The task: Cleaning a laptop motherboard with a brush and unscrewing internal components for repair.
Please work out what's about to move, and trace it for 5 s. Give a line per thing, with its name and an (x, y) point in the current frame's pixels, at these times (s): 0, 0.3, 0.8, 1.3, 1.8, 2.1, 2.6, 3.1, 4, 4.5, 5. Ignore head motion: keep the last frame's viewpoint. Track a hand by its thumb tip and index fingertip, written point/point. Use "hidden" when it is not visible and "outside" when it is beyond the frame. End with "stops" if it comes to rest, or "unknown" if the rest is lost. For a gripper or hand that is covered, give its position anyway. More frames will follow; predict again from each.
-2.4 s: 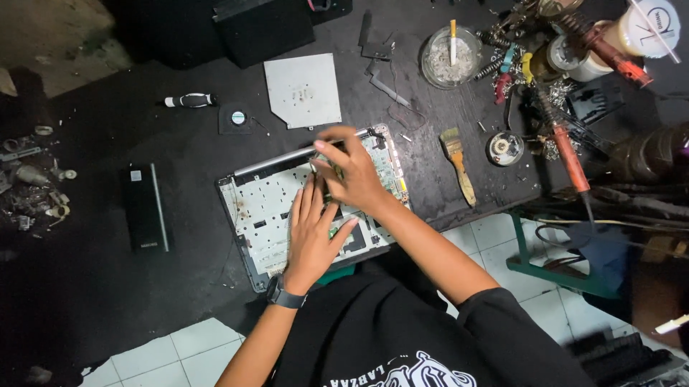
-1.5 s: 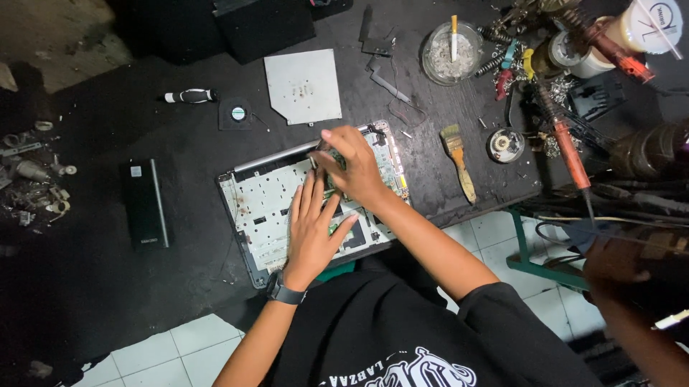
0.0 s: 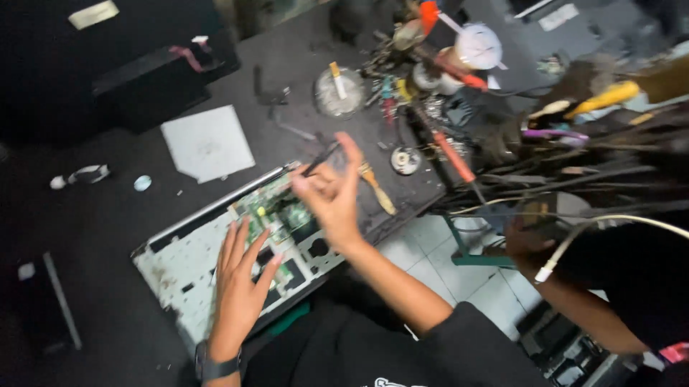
black precision screwdriver: (312, 167) (329, 172) (300, 191) (315, 228) (327, 224) (348, 196) (318, 204) stops
wooden-handled paintbrush: (375, 186) (375, 186) (375, 186) (375, 186) (375, 186) (375, 186) (375, 186) (382, 181) (296, 257) (286, 258) (310, 230)
small silver heatsink: hidden hidden (221, 275) (221, 275) (221, 275) (221, 275) (221, 274) (251, 264) (261, 256) (255, 259) (250, 259)
left hand: (280, 260)/(272, 229) (266, 249)/(269, 228) (272, 233)/(277, 231) (182, 141)/(181, 144) (184, 133)/(189, 134) (204, 216)/(204, 220) (226, 277)/(213, 268) (248, 263)/(236, 252) (275, 273)/(255, 244) (267, 274)/(247, 246) (259, 272)/(240, 249)
right hand: (297, 182)/(336, 139) (323, 180)/(372, 135) (304, 204)/(355, 157) (319, 239)/(352, 199) (325, 240)/(356, 200) (353, 209)/(386, 167) (375, 193)/(389, 184) (394, 191)/(403, 185) (319, 262)/(300, 257) (303, 256)/(289, 256) (342, 216)/(323, 224)

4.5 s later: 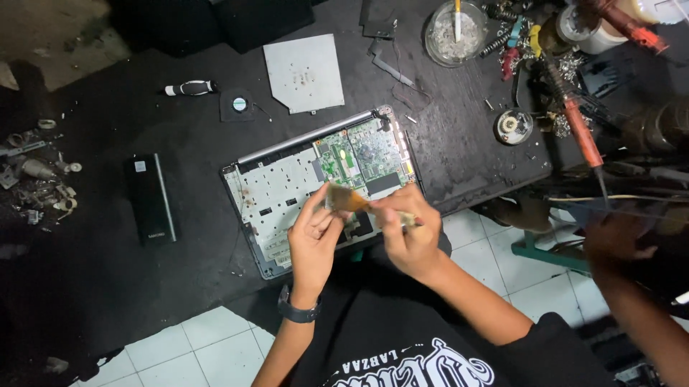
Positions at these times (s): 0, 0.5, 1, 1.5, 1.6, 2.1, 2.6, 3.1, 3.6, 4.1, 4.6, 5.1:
wooden-handled paintbrush: (368, 205) (398, 183) (415, 178) (411, 189) (392, 206) (393, 221) (384, 209) (404, 181) (382, 208) (394, 184) (356, 213) (362, 206)
small silver heatsink: (333, 199) (330, 198) (348, 213) (337, 207) (334, 206) (337, 203) (343, 212) (339, 210) (334, 210) (338, 209) (327, 202) (328, 195)
left hand: (342, 216)/(327, 185) (338, 213)/(322, 186) (341, 217)/(343, 202) (331, 213)/(326, 221) (327, 213)/(320, 220) (329, 211)/(321, 218) (349, 219)/(344, 205) (343, 214)/(333, 218) (343, 213)/(328, 199) (345, 215)/(336, 211) (312, 203)/(333, 185) (313, 206)/(317, 176)
right hand: (388, 207)/(371, 204) (440, 175)/(413, 179) (466, 156)/(429, 168) (460, 174)/(430, 183) (431, 181)/(405, 198) (423, 188)/(404, 208) (404, 214)/(389, 214) (429, 174)/(408, 182) (417, 198)/(394, 204) (412, 181)/(394, 185) (367, 218)/(361, 213) (381, 206)/(370, 206)

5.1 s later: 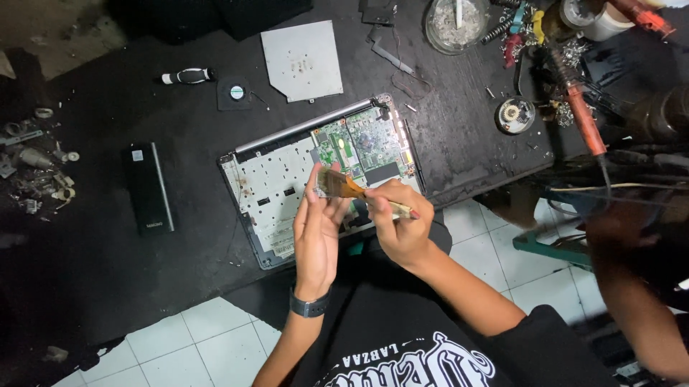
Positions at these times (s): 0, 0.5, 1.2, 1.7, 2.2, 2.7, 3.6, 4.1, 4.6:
black precision screwdriver: (417, 152) (417, 152) (417, 152) (417, 152) (417, 152) (417, 152) (417, 152) (424, 133) (439, 139)
wooden-handled paintbrush: (361, 193) (358, 203) (420, 221) (464, 195) (483, 159) (477, 121) (471, 113) stops
small silver heatsink: (326, 183) (326, 182) (337, 211) (423, 152) (431, 104) stops
left hand: (311, 194)/(316, 164) (307, 193)/(313, 167) (331, 212)/(341, 209) (337, 217)/(343, 200) (321, 214)/(326, 204) (304, 218)/(302, 211) (305, 229)/(286, 239) (323, 185)/(305, 159) (327, 175)/(313, 157)
right hand: (380, 194)/(368, 193) (367, 213)/(358, 209) (376, 204)/(386, 221) (437, 157)/(437, 171) (465, 124)/(459, 142) (431, 110)/(452, 85) (416, 152)/(433, 149) (423, 149)/(439, 150) (436, 160)/(440, 139)

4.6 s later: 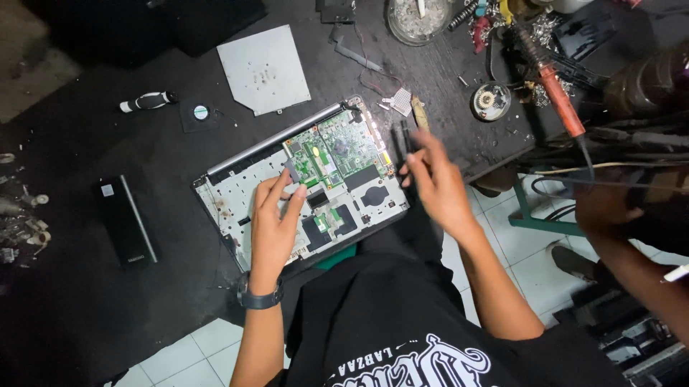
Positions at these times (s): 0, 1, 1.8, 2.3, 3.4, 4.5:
black precision screwdriver: (408, 145) (434, 144) (436, 95) (409, 41) (373, 57) (349, 74)
green laptop motherboard with black-covered underside: (336, 151) (333, 151) (348, 64) (351, 34) stops
left hand: (303, 191)/(287, 172) (283, 180)/(281, 167) (272, 189)/(278, 161) (288, 222)/(289, 204) (286, 219)/(291, 206) (284, 218)/(289, 207)
right hand: (413, 161)/(415, 139) (422, 150)/(421, 144) (394, 86)/(392, 85) (392, 36)/(404, 58) (377, 86)/(399, 52) (366, 96)/(379, 72)

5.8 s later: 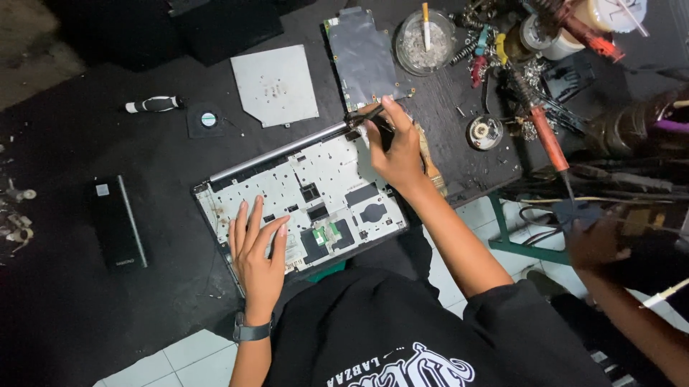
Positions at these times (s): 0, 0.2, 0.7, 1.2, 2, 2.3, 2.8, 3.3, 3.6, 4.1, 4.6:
black precision screwdriver: (370, 114) (370, 111) (374, 112) (406, 109) (391, 109) (384, 113) (400, 108) (382, 113) (367, 113) (369, 112) (418, 106)
left hand: (284, 227)/(289, 217) (290, 231)/(288, 215) (285, 233)/(280, 212) (296, 194)/(297, 178) (346, 190)/(340, 159) (346, 191)/(340, 160) (346, 191)/(341, 160) (346, 191)/(340, 161) (347, 191)/(342, 162) (348, 197)/(341, 165) (349, 185)/(350, 164)
right hand: (368, 122)/(385, 95) (368, 120)/(387, 92) (367, 116)/(390, 89) (387, 114)/(447, 82) (377, 116)/(422, 93) (371, 120)/(413, 96) (383, 115)/(443, 92) (370, 118)/(411, 94) (356, 119)/(379, 92) (360, 119)/(382, 88) (391, 118)/(461, 81)

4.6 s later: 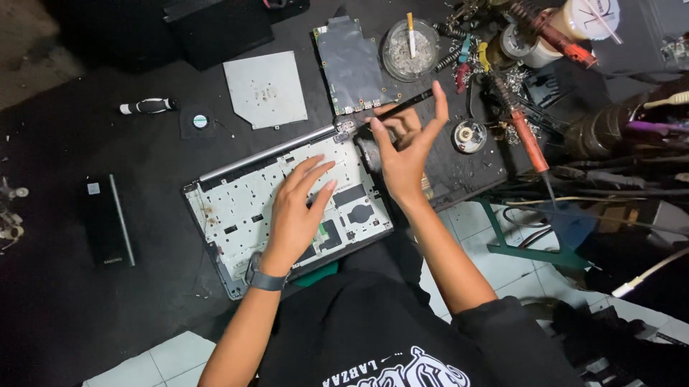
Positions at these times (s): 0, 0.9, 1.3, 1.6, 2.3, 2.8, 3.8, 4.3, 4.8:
black precision screwdriver: (401, 108) (419, 162) (420, 163) (418, 164) (418, 163) (418, 162) (190, 168) (171, 169) (174, 166)
left hand: (334, 184)/(335, 164) (350, 127)/(343, 125) (347, 119)/(337, 121) (256, 56)/(254, 85) (270, 76)/(271, 77) (266, 68)/(271, 59) (277, 222)/(244, 197) stops
right hand: (376, 120)/(440, 84) (396, 169)/(455, 148) (397, 170)/(456, 150) (399, 171)/(451, 150) (399, 169)/(450, 148) (399, 168)/(449, 147) (190, 187)/(193, 137) (175, 180)/(156, 143) (179, 179)/(161, 144)

